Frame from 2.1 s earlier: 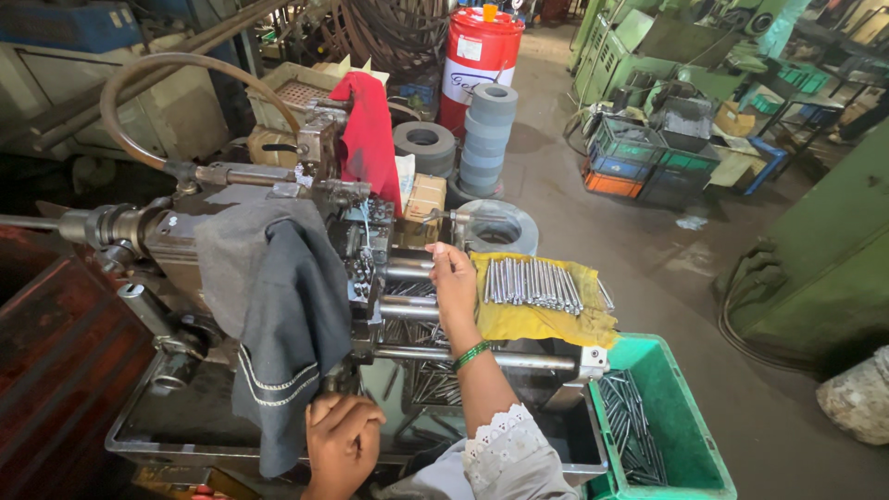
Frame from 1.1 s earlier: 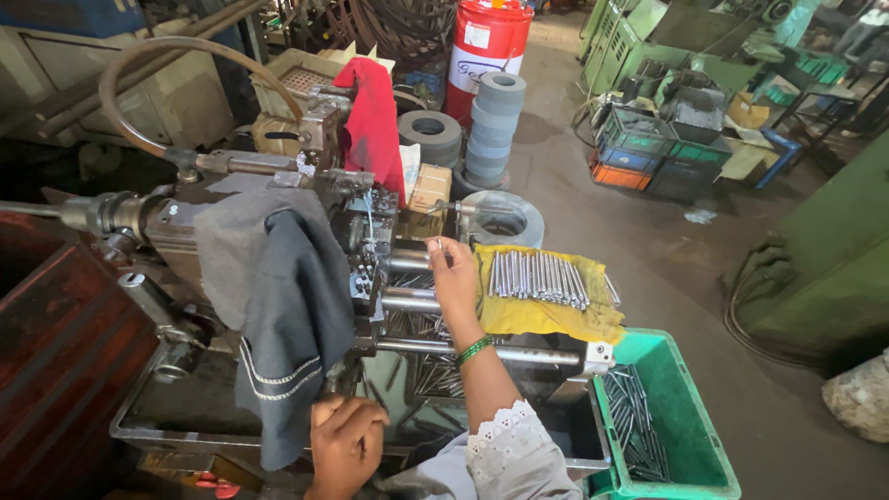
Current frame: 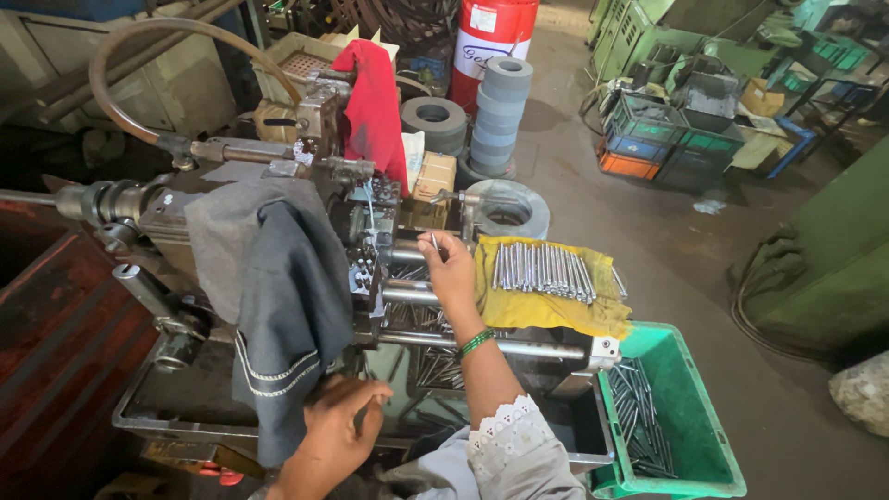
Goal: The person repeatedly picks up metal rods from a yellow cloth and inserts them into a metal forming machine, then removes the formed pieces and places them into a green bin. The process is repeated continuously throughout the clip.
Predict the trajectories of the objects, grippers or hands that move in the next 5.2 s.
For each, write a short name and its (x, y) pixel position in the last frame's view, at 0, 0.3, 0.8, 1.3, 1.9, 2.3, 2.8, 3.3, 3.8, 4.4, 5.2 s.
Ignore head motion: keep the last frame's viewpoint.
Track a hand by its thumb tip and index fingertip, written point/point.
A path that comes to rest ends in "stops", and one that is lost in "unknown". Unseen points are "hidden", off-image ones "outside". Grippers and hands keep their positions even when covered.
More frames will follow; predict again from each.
thin steel rod: (435, 243) (439, 242) (439, 238) (415, 244) (382, 223) (377, 224) (385, 230) (398, 221) (379, 231) (375, 227) hidden
right hand: (423, 244)/(424, 239) (419, 246)/(422, 238) (431, 240)/(428, 231) (406, 247)/(409, 240) (378, 223)/(386, 234) (375, 224)/(382, 231) (390, 228)/(394, 244) (423, 218)/(415, 216) (398, 230)/(392, 225) (394, 233)/(378, 223) (403, 230)/(382, 223)

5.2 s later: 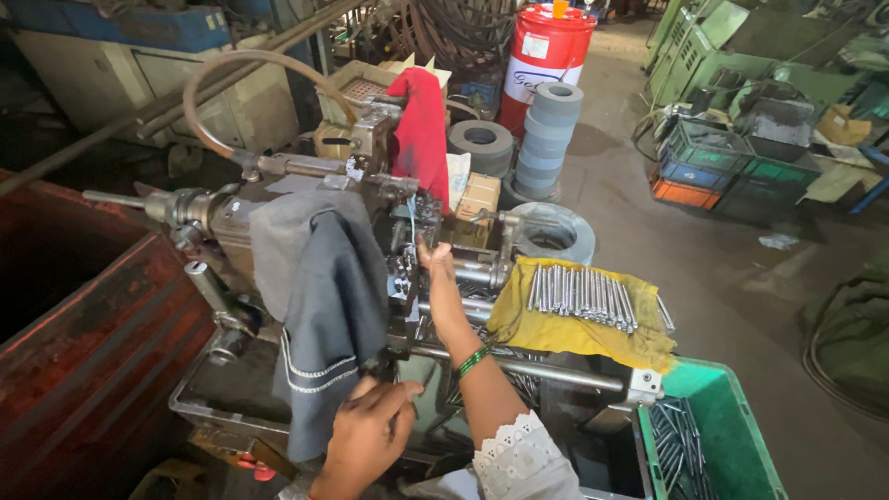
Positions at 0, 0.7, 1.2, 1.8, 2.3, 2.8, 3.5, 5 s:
thin steel rod: hidden hidden hidden (590, 258) (453, 277) (461, 258) (450, 259) (449, 259)
right hand: (444, 248)/(425, 240) (525, 250)/(530, 239) (603, 277)/(608, 275) (588, 261)/(593, 254) (454, 248)/(450, 254) (448, 259)/(449, 252) (438, 261)/(434, 250) (435, 259)/(431, 255)

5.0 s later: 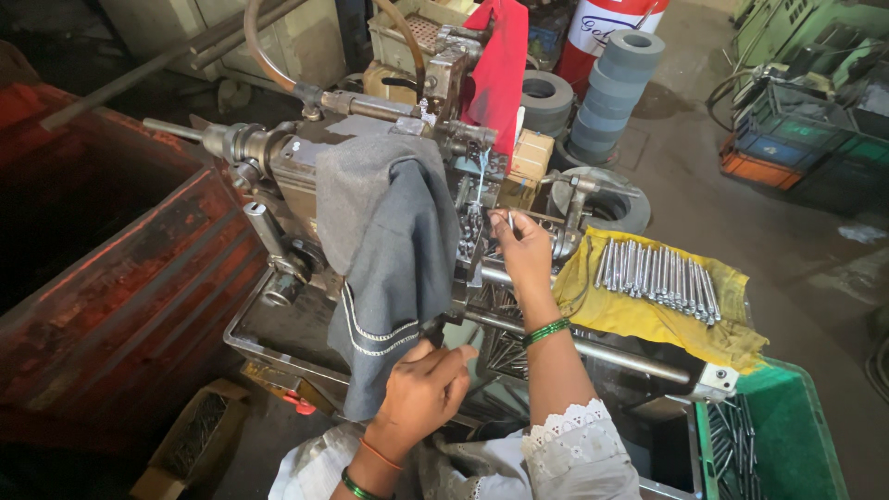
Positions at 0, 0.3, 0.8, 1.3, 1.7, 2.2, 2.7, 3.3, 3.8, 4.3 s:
right hand: (494, 219)/(490, 215) (496, 219)/(490, 215) (496, 221)/(491, 213) (495, 219)/(490, 213) (496, 220)/(491, 212) (499, 220)/(501, 202) stops

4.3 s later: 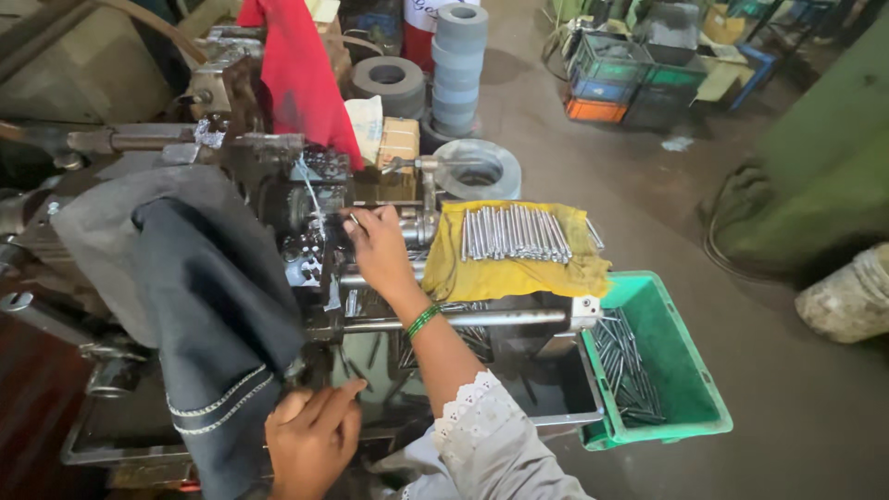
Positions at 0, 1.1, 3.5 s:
thin steel rod: (354, 221) (332, 211) hidden
left hand: (347, 401)/(360, 384) (353, 412)/(360, 397) (379, 364)/(389, 352)
right hand: (349, 228)/(347, 214) (330, 210)/(340, 221) (293, 259)/(281, 274)

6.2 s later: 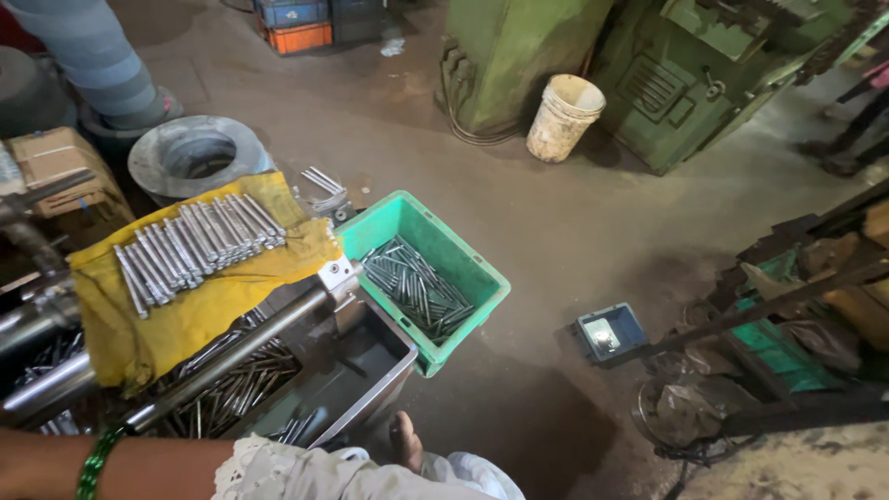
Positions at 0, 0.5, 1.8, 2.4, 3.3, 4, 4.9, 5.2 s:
thin steel rod: hidden hidden hidden hidden hidden (183, 191) outside outside
left hand: (279, 376)/(287, 363) outside outside outside outside outside outside outside
right hand: outside outside outside outside (195, 204)/(204, 196) (163, 196)/(172, 169) outside outside

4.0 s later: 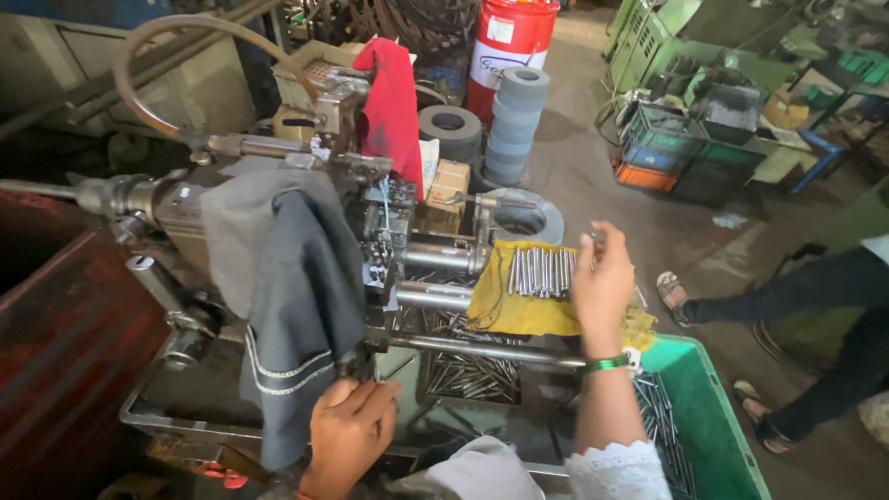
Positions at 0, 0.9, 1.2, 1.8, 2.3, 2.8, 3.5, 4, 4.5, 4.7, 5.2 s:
thin steel rod: (594, 242) (432, 260) (422, 229) (423, 229) (423, 231) (421, 232) (420, 233) (417, 236) (424, 234) stops
left hand: (387, 395)/(395, 388) (383, 395)/(392, 386) (383, 393)/(393, 386) (386, 390)/(398, 385) (386, 390)/(398, 385) (388, 390)/(400, 384) (403, 429)/(411, 412) (468, 444)/(470, 444) (457, 457)/(468, 448) (448, 461)/(462, 444) (447, 453)/(456, 438)
right hand: (584, 239)/(597, 226) (433, 228)/(425, 232) (429, 230)/(426, 231) (420, 234)/(423, 232) (419, 237)/(421, 233) (417, 239)/(420, 232) (420, 239)/(420, 237) (416, 244)/(415, 242) (416, 246)/(420, 236) stops

